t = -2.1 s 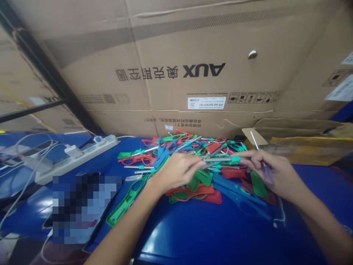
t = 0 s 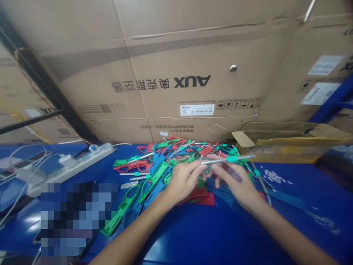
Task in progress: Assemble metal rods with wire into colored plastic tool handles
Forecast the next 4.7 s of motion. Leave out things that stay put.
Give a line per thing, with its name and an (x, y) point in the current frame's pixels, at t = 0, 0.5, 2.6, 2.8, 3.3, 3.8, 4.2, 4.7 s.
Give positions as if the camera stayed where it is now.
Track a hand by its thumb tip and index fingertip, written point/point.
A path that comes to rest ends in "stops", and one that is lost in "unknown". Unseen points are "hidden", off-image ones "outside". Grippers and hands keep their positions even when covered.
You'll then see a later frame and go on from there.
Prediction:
small screwdriver with clear purple handle: (229, 171) (235, 171) (242, 173) (243, 171) (270, 208) (241, 245) (217, 235) (240, 228)
metal rod with teal collar and wire: (223, 160) (228, 157) (223, 149) (226, 149) (240, 177) (203, 225) (195, 226) (186, 220)
green plastic handle shell: hidden hidden hidden hidden hidden (211, 227) (201, 222) (214, 225)
left hand: (205, 165)/(207, 178) (210, 175)/(214, 179) (165, 237)/(187, 217) (184, 180)/(190, 164) (179, 178)/(190, 171) outside/(204, 227) (188, 233)/(201, 222) (174, 226)/(189, 215)
right hand: (212, 165)/(208, 164) (216, 165)/(207, 168) (221, 162)/(224, 170) (220, 162)/(223, 171) (240, 196)/(245, 205) (216, 236)/(223, 238) (196, 228)/(204, 232) (220, 228)/(216, 210)

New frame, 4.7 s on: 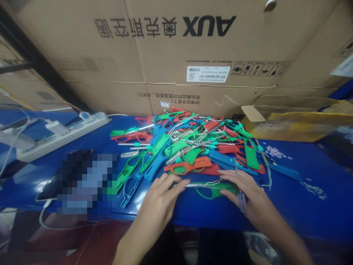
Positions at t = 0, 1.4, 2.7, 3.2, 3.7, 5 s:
small screwdriver with clear purple handle: (240, 193) (240, 201) (234, 206) (234, 203) stops
metal rod with teal collar and wire: (189, 185) (185, 187) (179, 187) (176, 185) (174, 189) (174, 190)
left hand: (176, 190)/(192, 181) (181, 192)/(189, 184) (182, 189)/(188, 188) (184, 188)/(190, 190) (193, 196)/(197, 186) (190, 191)/(192, 190)
right hand: (220, 193)/(218, 178) (223, 193)/(219, 188) (218, 199)/(215, 195) stops

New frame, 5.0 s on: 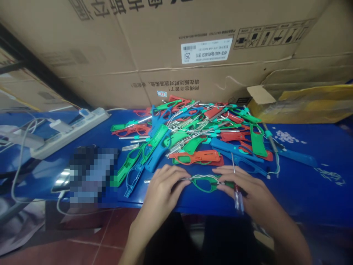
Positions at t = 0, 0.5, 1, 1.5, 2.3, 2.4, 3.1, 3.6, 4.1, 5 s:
small screwdriver with clear purple handle: (237, 190) (221, 192) (210, 190) (211, 191) (229, 193) (230, 193) (232, 191) (232, 192) (231, 191) (231, 185)
metal rod with teal collar and wire: (174, 180) (174, 182) (172, 183) (170, 185) (169, 186) (171, 185) (172, 182) stops
green plastic handle shell: (210, 183) (206, 184) (202, 185) (203, 189) (207, 184) stops
left hand: (189, 181)/(192, 180) (187, 183)/(194, 178) (187, 184)/(191, 177) (189, 189)/(193, 184) (187, 186)/(191, 184) (187, 185)/(191, 184) (188, 182)/(194, 182) (184, 187)/(195, 179) (178, 186)/(192, 177) (177, 185)/(189, 180)
right hand: (218, 186)/(217, 186) (204, 187)/(202, 180) (198, 181)/(191, 182) (199, 182)/(193, 189) (215, 190)/(210, 179) (215, 190)/(210, 181) (217, 190)/(214, 180) (215, 190)/(213, 181) (215, 191)/(213, 184) (231, 180)/(217, 181)

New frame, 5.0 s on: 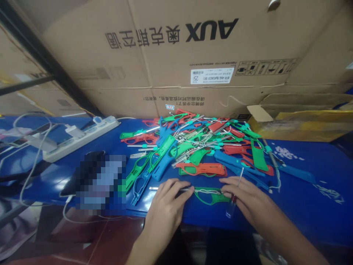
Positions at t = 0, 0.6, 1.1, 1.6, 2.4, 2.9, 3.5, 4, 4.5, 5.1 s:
small screwdriver with clear purple handle: (235, 197) (237, 197) (235, 205) (234, 203) stops
small teal plastic trigger: hidden hidden hidden hidden hidden hidden (211, 144) (200, 204) (208, 202) (207, 196)
left hand: (184, 194)/(195, 190) (183, 194)/(195, 189) (183, 194)/(195, 189) (184, 193)/(195, 188) (194, 195)/(195, 187) (210, 151)/(206, 153) (212, 145)/(208, 150) (197, 208)/(201, 205) (201, 201)/(208, 198) (196, 194)/(201, 194)
right hand: (235, 192)/(222, 193) (236, 197)/(226, 198) (230, 203)/(219, 198) (224, 200)/(218, 199) (226, 200)/(217, 198) stops

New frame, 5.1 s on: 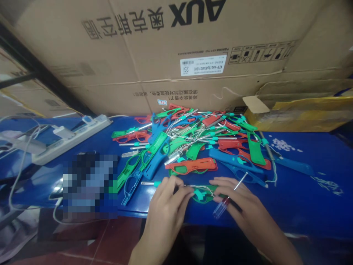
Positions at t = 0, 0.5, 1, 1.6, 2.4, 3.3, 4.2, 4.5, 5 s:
small screwdriver with clear purple handle: (227, 199) (227, 200) (228, 201) (228, 199) (232, 209) (224, 211) (204, 203) stops
small teal plastic trigger: (200, 194) (204, 194) (205, 191) (205, 191) (207, 190) (204, 189) hidden hidden hidden
left hand: (188, 192)/(193, 192) (195, 190)/(198, 189) (194, 190)/(199, 187) (193, 189)/(199, 186) (202, 199)/(201, 185) (182, 189)/(186, 178) (181, 187)/(187, 181) (181, 187)/(188, 182) (181, 188)/(189, 185)
right hand: (220, 197)/(211, 195) (222, 196)/(211, 197) (222, 197)/(210, 193) (222, 196)/(212, 197) (226, 201)/(213, 196) (216, 204)/(205, 191) (207, 195)/(192, 186) (209, 196)/(191, 185) (211, 199)/(189, 186)

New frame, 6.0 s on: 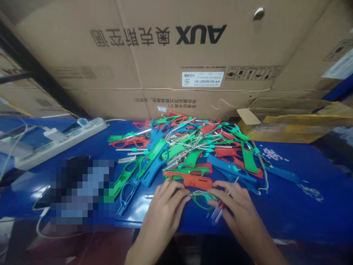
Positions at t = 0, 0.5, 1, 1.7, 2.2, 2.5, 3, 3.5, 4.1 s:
small screwdriver with clear purple handle: (222, 204) (226, 207) (225, 206) (227, 204) (226, 204) (225, 200) (225, 197) (228, 202) (224, 212)
left hand: (187, 197)/(192, 194) (186, 199)/(202, 192) (185, 201)/(202, 194) (195, 199)/(200, 198) (194, 198)/(199, 198) (196, 197)/(199, 200) (195, 195)/(199, 196) stops
right hand: (215, 198)/(209, 191) (216, 200)/(209, 194) (216, 199)/(209, 193) (219, 198)/(213, 194) (221, 196)/(216, 198) (224, 193)/(216, 199) (215, 186)/(212, 191) (226, 197)/(217, 198) (211, 207)/(206, 197)

